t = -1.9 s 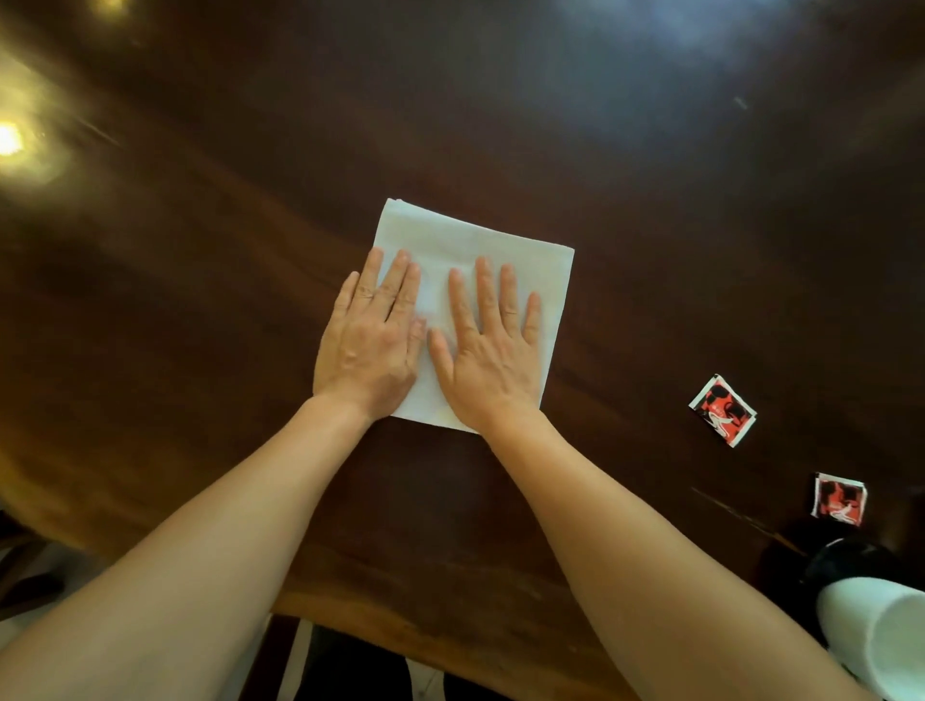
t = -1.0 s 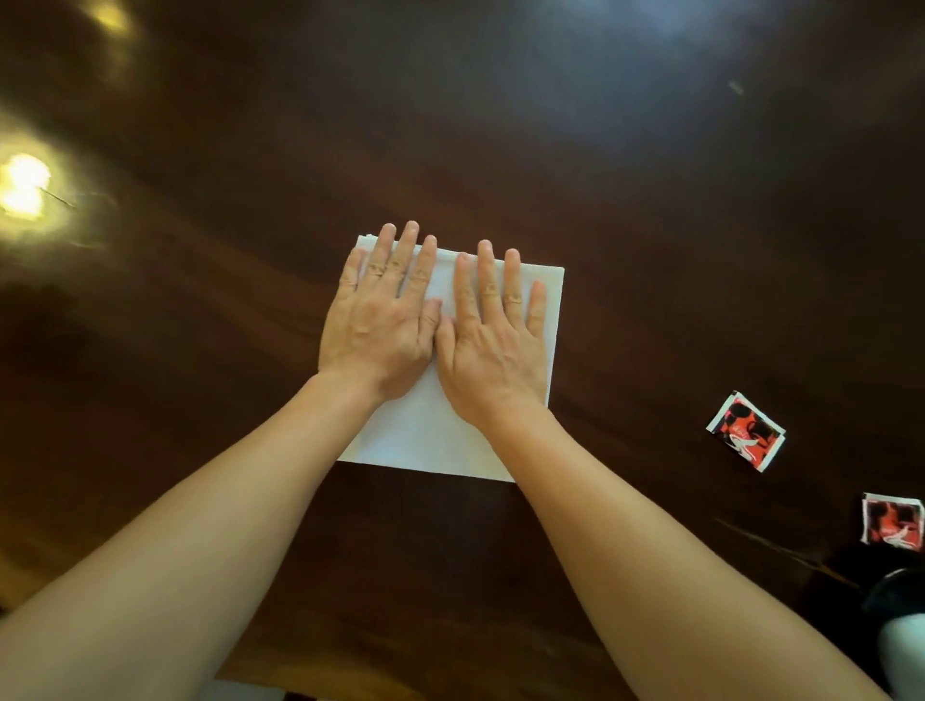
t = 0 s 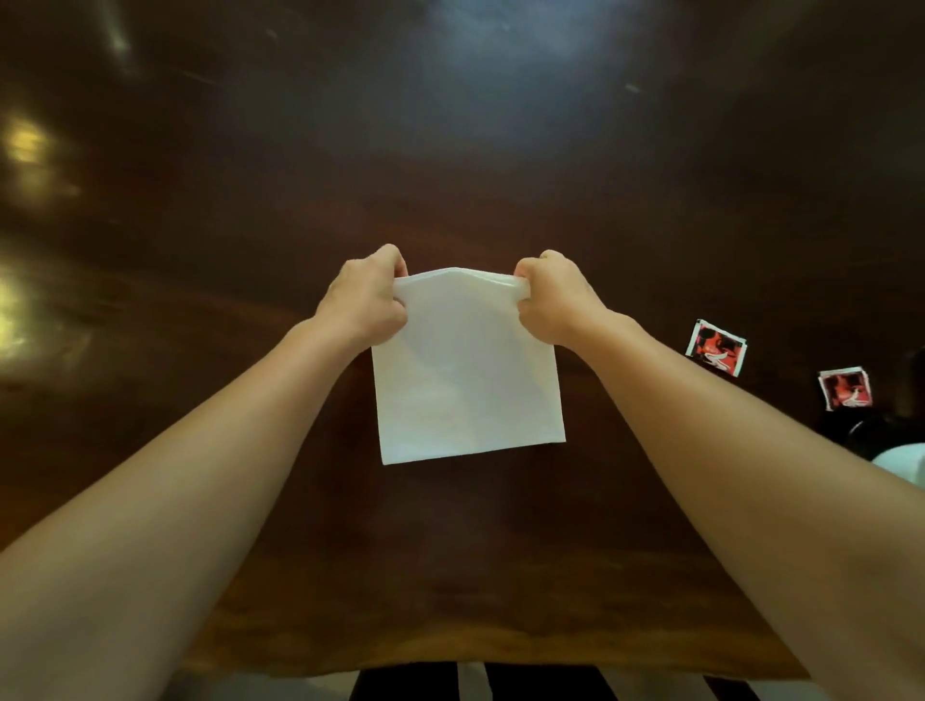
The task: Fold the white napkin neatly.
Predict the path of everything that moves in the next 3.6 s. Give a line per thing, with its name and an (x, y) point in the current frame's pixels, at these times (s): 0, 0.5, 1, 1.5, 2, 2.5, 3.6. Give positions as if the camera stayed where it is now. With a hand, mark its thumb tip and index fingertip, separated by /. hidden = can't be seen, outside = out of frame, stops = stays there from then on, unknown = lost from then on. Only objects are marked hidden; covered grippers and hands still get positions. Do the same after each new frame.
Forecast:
white napkin: (465, 361) (478, 391) (474, 400) (469, 402) (465, 396) (467, 399) (471, 443)
left hand: (393, 299)/(403, 282) (393, 362)/(412, 353) (408, 448)/(413, 436) (460, 387)/(450, 337) (443, 391)/(424, 339) (424, 394)/(401, 342) (469, 531)/(439, 473)
right hand: (532, 299)/(519, 292) (572, 340)/(548, 338) (558, 439)/(539, 425) (462, 376)/(458, 336) (469, 389)/(490, 334) (515, 391)/(533, 339) (524, 391)/(526, 387)

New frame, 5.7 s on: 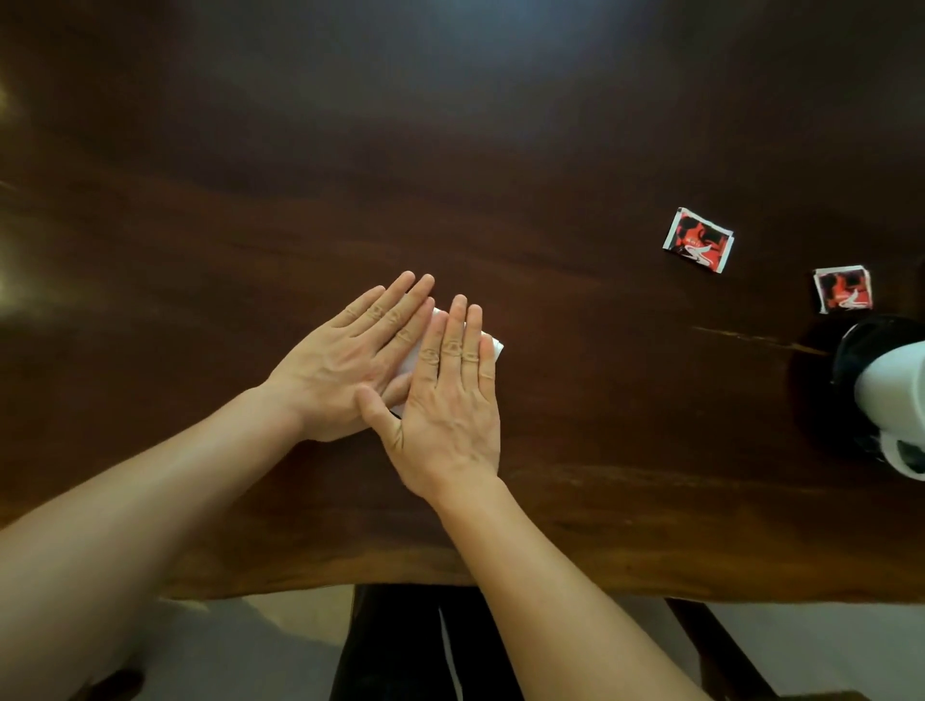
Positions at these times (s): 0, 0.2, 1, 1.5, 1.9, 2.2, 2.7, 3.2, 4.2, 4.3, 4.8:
white napkin: (431, 356) (433, 357) (430, 348) (436, 346) (435, 347) (433, 348) (435, 366) (524, 380) outside outside outside
left hand: (417, 367)/(428, 294) (417, 362)/(427, 292) (421, 356)/(397, 292) (417, 354)/(402, 282) (419, 354)/(404, 279) (416, 344)/(409, 276) (412, 351)/(405, 326) (477, 252)/(474, 322) outside outside outside
right hand: (374, 378)/(438, 316) (395, 384)/(452, 322) (429, 339)/(445, 273) (445, 351)/(488, 285) (447, 347)/(485, 285) (443, 355)/(478, 286) (452, 358)/(466, 338) (626, 314)/(574, 348) outside outside outside

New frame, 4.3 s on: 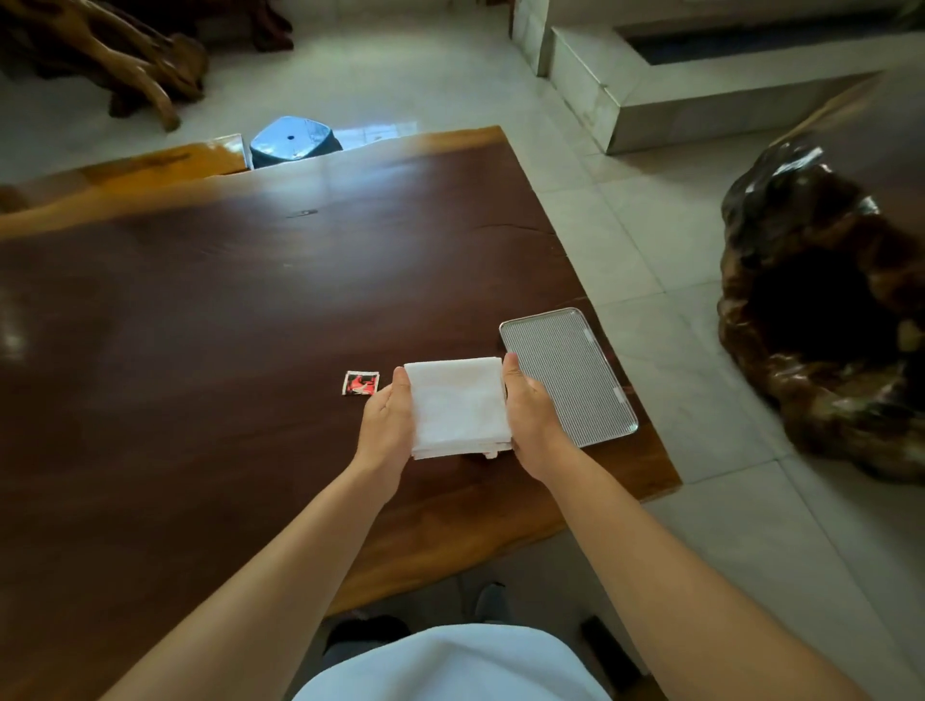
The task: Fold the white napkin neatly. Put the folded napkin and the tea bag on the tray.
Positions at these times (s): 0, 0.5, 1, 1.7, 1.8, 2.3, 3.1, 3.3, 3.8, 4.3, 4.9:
white napkin: (457, 406) (486, 394) (516, 372) (578, 349) (575, 345) (553, 335) stops
red and black tea bag: (360, 383) (360, 383) (360, 383) (360, 383) (360, 383) (360, 383) (360, 383) (360, 383) (360, 383) (361, 383) (375, 403)
left hand: (401, 367)/(428, 388) (467, 412)/(463, 391) (493, 395)/(499, 386) (560, 364)/(556, 357) (557, 358)/(553, 353) (538, 348)/(533, 337) (539, 363)/(522, 337) (539, 366)/(521, 338) (505, 333)/(486, 320) (369, 383)/(357, 374) (368, 393)/(358, 382)
right hand: (508, 354)/(478, 380) (521, 403)/(518, 395) (547, 384)/(551, 372) (610, 359)/(604, 352) (608, 358)/(600, 351) (580, 356)/(574, 342) (580, 355)/(576, 347) (580, 356)/(578, 347) (550, 325)/(547, 310) (448, 368)/(448, 351) (436, 374)/(429, 365)

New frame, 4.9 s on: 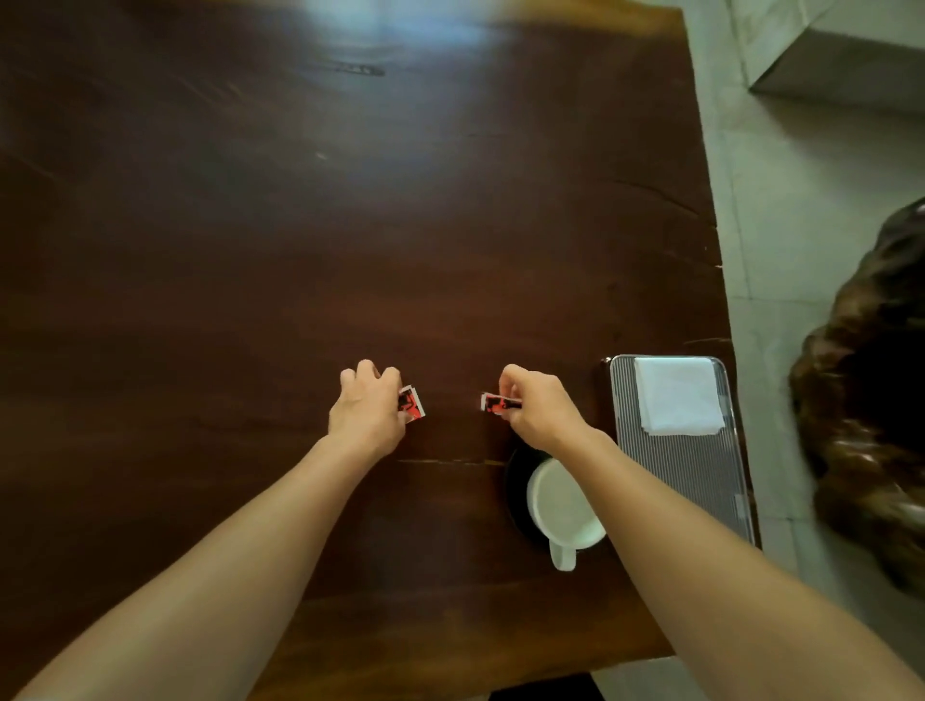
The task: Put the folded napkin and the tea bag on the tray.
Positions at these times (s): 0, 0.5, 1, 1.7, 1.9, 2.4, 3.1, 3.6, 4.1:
red and black tea bag: (408, 405) (439, 432) (577, 438) (695, 481) (664, 488) (638, 494) (649, 488) (642, 485) (640, 486)
red and black tea bag: (500, 405) (464, 414) (617, 426) (883, 499) (814, 499) (699, 493) (695, 490) stops
left hand: (408, 409)/(395, 386) (444, 391)/(475, 413) (646, 468)/(641, 470) (780, 524)/(771, 511) (736, 535)/(715, 509) (681, 524)/(657, 507) (683, 506)/(661, 510) (677, 513)/(670, 470) (677, 512)/(667, 468)
right hand: (509, 411)/(505, 399) (442, 425)/(474, 366) (643, 483)/(612, 472) outside/(918, 512) (844, 524)/(846, 511) (726, 519)/(718, 499) (715, 508)/(732, 495) (714, 515)/(702, 476) (713, 512)/(701, 472)

